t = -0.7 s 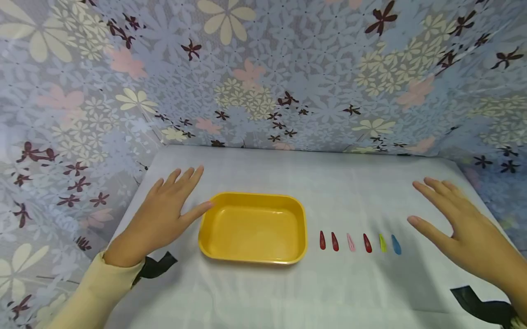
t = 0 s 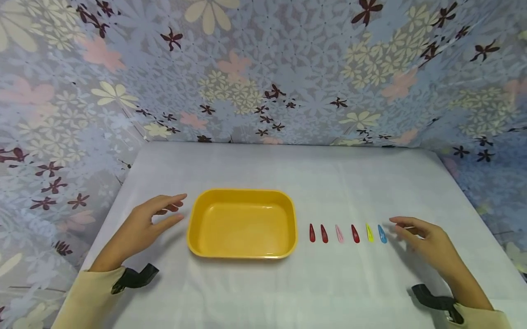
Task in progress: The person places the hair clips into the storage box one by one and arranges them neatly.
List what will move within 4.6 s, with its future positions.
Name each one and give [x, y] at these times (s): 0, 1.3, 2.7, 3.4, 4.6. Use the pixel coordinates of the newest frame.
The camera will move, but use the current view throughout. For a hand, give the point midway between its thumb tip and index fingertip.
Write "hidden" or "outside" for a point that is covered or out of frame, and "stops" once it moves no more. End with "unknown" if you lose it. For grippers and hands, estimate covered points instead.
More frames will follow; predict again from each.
blue hair clip: [382, 234] [380, 234] [382, 233] [358, 217] [250, 216]
left hand: [193, 205] [203, 212] stops
right hand: [396, 222] [384, 229] [384, 230] [362, 214] [257, 215]

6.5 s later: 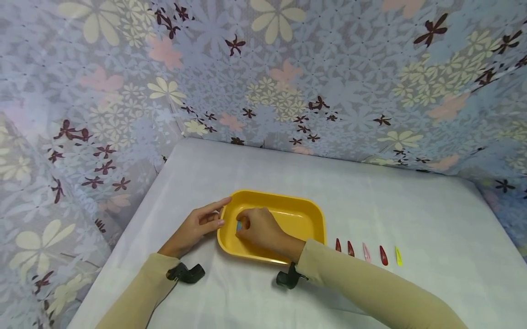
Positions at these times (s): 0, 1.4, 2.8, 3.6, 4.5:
right hand: [244, 225] [346, 204] [416, 247] [407, 252] [401, 251]

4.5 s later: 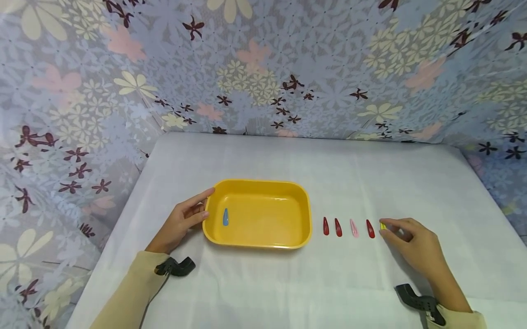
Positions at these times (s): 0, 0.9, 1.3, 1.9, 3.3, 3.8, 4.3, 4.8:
yellow hair clip: [383, 227] [381, 227] [382, 227] [386, 223] [353, 211] [329, 206] [302, 208] [276, 206]
right hand: [386, 226] [384, 225] [385, 225] [390, 221] [356, 210] [333, 205] [307, 209] [281, 208]

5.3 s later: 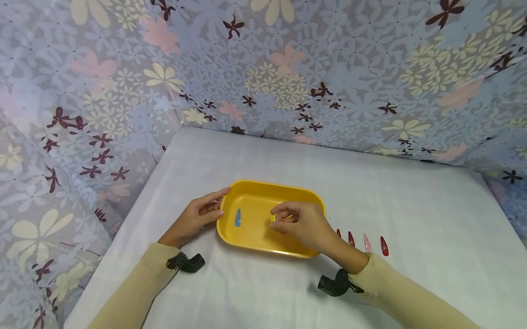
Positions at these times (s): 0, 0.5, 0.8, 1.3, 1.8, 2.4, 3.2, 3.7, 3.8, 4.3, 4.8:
yellow hair clip: [273, 218] [259, 219] [251, 218] stops
right hand: [278, 220] [264, 217] [257, 216] [252, 219] [253, 219] [306, 182] [398, 235] [393, 239] [392, 238] [386, 242] [384, 241]

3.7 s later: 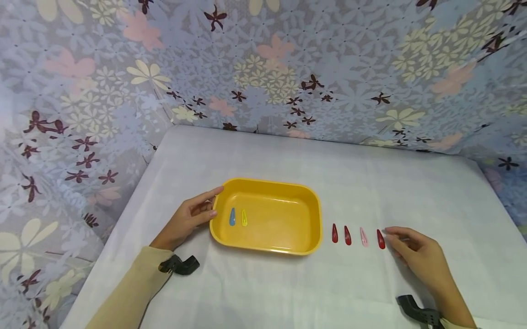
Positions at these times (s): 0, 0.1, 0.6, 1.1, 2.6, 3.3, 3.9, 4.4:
red hair clip: [380, 239] [380, 239] [380, 238] [379, 238] [380, 238] [384, 231] [378, 227] [359, 220]
right hand: [390, 232] [389, 231] [383, 235] [381, 234] [383, 234] [389, 227] [383, 224] [364, 216]

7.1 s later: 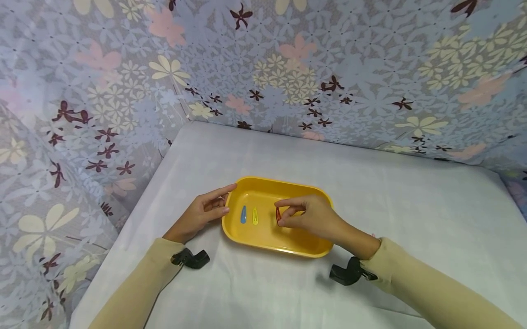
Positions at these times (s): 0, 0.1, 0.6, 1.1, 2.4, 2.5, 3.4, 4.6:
red hair clip: [278, 216] [275, 216] [264, 216] stops
right hand: [284, 214] [280, 215] [268, 216] [270, 216] [388, 228] [386, 233] [381, 238] [379, 240]

